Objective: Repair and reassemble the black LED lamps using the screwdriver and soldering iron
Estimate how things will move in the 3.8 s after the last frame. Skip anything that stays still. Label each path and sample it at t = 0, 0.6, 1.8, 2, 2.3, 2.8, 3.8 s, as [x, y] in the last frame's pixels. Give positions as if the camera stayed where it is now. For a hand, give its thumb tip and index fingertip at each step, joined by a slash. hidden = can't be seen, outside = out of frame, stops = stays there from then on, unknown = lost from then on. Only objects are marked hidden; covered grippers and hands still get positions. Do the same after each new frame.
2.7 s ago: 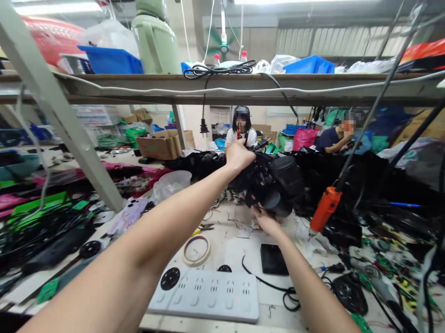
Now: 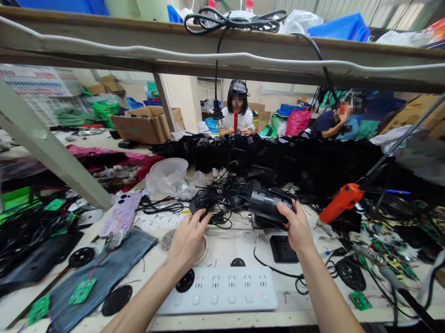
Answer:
black LED lamp with cord: [270, 203] [263, 200] [242, 239] [239, 235] [237, 227] [249, 211] [261, 218]
left hand: [196, 233]/[210, 219] [184, 225]/[197, 215] [186, 221]/[193, 215] [189, 211]/[196, 209] [196, 185]/[199, 187] [195, 231]/[200, 242] [193, 215]/[195, 224]
right hand: [278, 204]/[279, 202] [273, 201]/[277, 194] [245, 236]/[249, 223] [241, 233]/[246, 221] [243, 223]/[246, 218] [257, 201]/[253, 206] [257, 217]/[260, 214]

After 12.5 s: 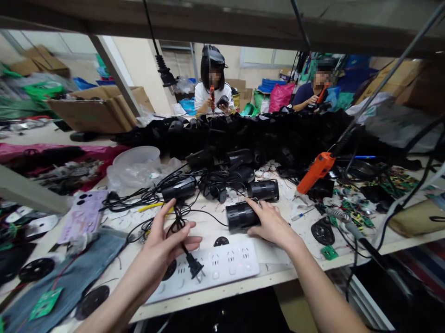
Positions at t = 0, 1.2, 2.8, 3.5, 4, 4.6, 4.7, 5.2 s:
black LED lamp with cord: [243, 216] [236, 211] [242, 215] [242, 216] [242, 216] [230, 218] stops
orange electric screwdriver: [316, 173] [284, 181] [275, 199] [259, 186] [262, 181] [237, 180] [234, 181] [232, 187]
left hand: [194, 229]/[181, 206] [212, 217]/[216, 205] [248, 224]/[240, 215] [250, 232]/[245, 209] [251, 229]/[247, 207] [232, 234]/[226, 204] [232, 234]/[226, 205] [231, 234]/[227, 212]
right hand: [250, 231]/[245, 198] [299, 176]/[273, 166] [289, 198]/[253, 198] [277, 186]/[251, 185] [282, 178]/[252, 177] [258, 176]/[223, 178] [252, 178]/[221, 181] [254, 184]/[223, 185]

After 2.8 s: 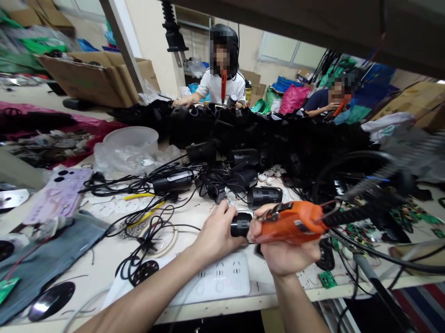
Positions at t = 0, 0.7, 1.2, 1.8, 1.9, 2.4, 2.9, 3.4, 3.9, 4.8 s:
black LED lamp with cord: [241, 225] [240, 226] [240, 226] [226, 227] [226, 227] [225, 231] [226, 225] [227, 226] [232, 229] [225, 222]
orange electric screwdriver: [291, 224] [271, 201] [277, 197] [244, 191] [239, 191] [235, 201] [234, 240] [249, 241] [330, 207] [343, 193]
left hand: [245, 235]/[238, 223] [246, 243]/[244, 217] [248, 241]/[246, 215] [225, 243]/[223, 208] [225, 243]/[223, 209] [224, 243]/[224, 217] [227, 240]/[223, 221] [230, 236]/[223, 225] [226, 248]/[223, 220] [219, 242]/[217, 221]
right hand: [309, 227]/[260, 214] [292, 206]/[259, 196] [303, 198]/[262, 188] [274, 191]/[228, 184] [264, 191]/[224, 186] [268, 202]/[226, 193] [273, 233]/[230, 223] [285, 224]/[235, 213] [350, 204]/[320, 197] [216, 236]/[240, 203]

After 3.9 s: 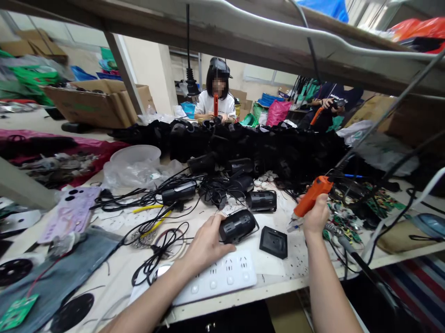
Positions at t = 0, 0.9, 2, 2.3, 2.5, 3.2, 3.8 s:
black lamp housing cover: hidden hidden hidden hidden [260, 214] [287, 217] [285, 216]
orange electric screwdriver: [312, 197] [316, 183] stops
left hand: [233, 246]/[228, 221] [226, 242]/[223, 223] [227, 243]/[225, 220] [228, 241]/[225, 220] [227, 241]/[224, 219] [232, 244]/[223, 223] [233, 247]/[217, 225]
right hand: [327, 194]/[307, 193] [222, 237]/[241, 206] [222, 232]/[240, 204] [224, 236]/[242, 206] [252, 224]/[270, 202] [281, 218]/[285, 214] [244, 222]/[246, 213]

